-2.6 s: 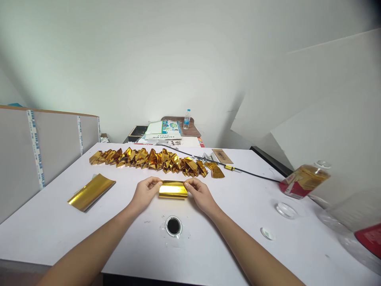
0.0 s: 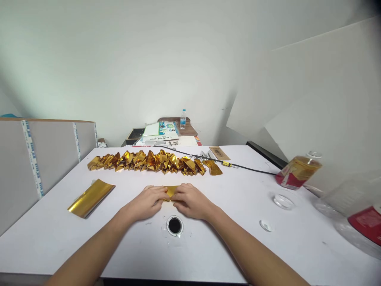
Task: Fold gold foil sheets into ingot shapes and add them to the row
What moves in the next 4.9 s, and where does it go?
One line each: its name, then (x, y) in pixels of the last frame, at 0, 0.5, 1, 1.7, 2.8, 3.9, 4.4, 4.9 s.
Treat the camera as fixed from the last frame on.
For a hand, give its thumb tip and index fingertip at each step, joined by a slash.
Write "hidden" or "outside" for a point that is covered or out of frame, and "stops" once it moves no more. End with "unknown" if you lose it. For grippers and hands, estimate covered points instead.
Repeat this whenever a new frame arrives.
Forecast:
left hand: (160, 201)/(172, 201) (157, 205)/(164, 207) (158, 206)/(161, 205) (163, 203)/(167, 199) (166, 207)/(174, 201) (167, 204)/(173, 202) (167, 205)/(175, 201) (153, 201)/(159, 204)
right hand: (176, 205)/(169, 203) (181, 205)/(176, 207) (178, 203)/(178, 201) (175, 199)/(175, 201) (176, 198)/(170, 193) (173, 207)/(169, 199) (173, 207)/(168, 200) (184, 201)/(180, 203)

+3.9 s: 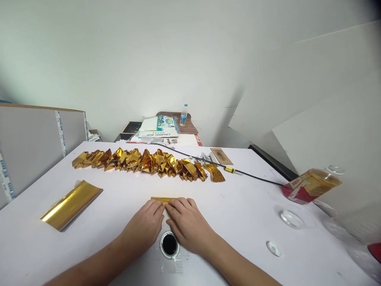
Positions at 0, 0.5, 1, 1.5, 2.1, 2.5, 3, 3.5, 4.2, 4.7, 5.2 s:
left hand: (161, 215)/(169, 213) (161, 216)/(170, 212) (145, 210)/(152, 214) (152, 206)/(160, 202) (149, 210)/(152, 214) (151, 217)/(153, 217) (151, 213)/(150, 217) (151, 208)/(147, 213) (152, 208)/(147, 213) (153, 213)/(163, 218) (138, 224)/(156, 215)
right hand: (168, 219)/(163, 208) (168, 220)/(162, 210) (180, 213)/(176, 214) (176, 207)/(167, 200) (181, 210)/(173, 214) (180, 219)/(178, 217) (179, 215)/(179, 218) (179, 209)/(179, 215) (180, 210)/(181, 215) (171, 213)/(163, 216) (191, 225)/(176, 223)

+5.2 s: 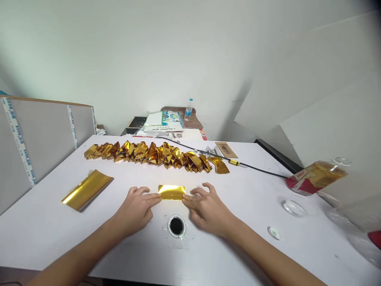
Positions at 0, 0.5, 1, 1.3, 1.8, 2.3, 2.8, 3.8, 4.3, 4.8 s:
gold foil sheet: (172, 192) (172, 193) (173, 194) (174, 196) (173, 199) (176, 204) (176, 202) (177, 201) stops
left hand: (147, 209)/(163, 202) (154, 207)/(162, 204) (163, 199)/(159, 202) (162, 199)/(165, 189) (157, 202)/(166, 201) (170, 215)/(171, 213) (169, 209)/(166, 212) (165, 205)/(170, 201) (166, 206)/(170, 204) (155, 202)/(167, 201)
right hand: (196, 210)/(182, 209) (193, 211)/(180, 203) (184, 201)/(182, 197) (190, 199)/(182, 187) (192, 201)/(182, 198) (182, 222)/(180, 204) (183, 217)/(185, 210) (191, 207)/(181, 203) (180, 218)/(175, 209) unknown

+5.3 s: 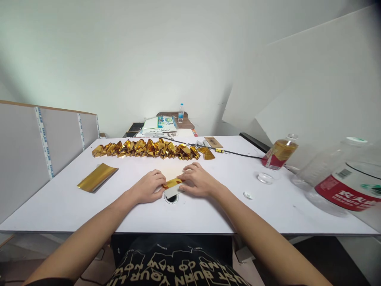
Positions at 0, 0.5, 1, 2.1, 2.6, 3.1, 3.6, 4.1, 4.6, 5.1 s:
left hand: (163, 188)/(169, 189) (166, 185)/(173, 183) (169, 182)/(170, 183) (168, 184)/(167, 187) (167, 182)/(166, 185) (167, 183)/(165, 185) (167, 182)/(166, 185) (168, 183)/(165, 186) (166, 182)/(173, 184) (167, 188)/(176, 182)
right hand: (179, 188)/(176, 180) (170, 189)/(172, 183) (172, 186)/(173, 184) (175, 185)/(176, 186) (174, 183)/(177, 187) (174, 183)/(177, 185) (175, 185)/(170, 182) (175, 189)/(171, 185) (180, 187)/(175, 186) (179, 185)/(175, 178)

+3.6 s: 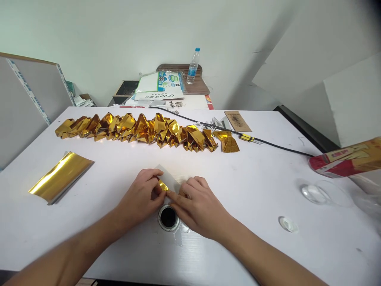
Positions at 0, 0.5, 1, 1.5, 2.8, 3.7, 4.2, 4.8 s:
gold foil sheet: (167, 184) (170, 185) (171, 184) (164, 183) (166, 183) (168, 180) (168, 178) (169, 176)
left hand: (161, 190)/(159, 196) (163, 190)/(158, 196) (160, 190)/(169, 193) (161, 203)/(174, 192) (168, 202)/(173, 178) (166, 195)/(172, 183) (164, 194)/(166, 188) (164, 189)/(167, 183)
right hand: (172, 203)/(164, 193) (172, 206)/(167, 195) (179, 203)/(172, 196) (179, 197)/(173, 185) (176, 174)/(165, 168) (169, 194)/(165, 173) (171, 187)/(168, 181) (169, 185)/(169, 182)

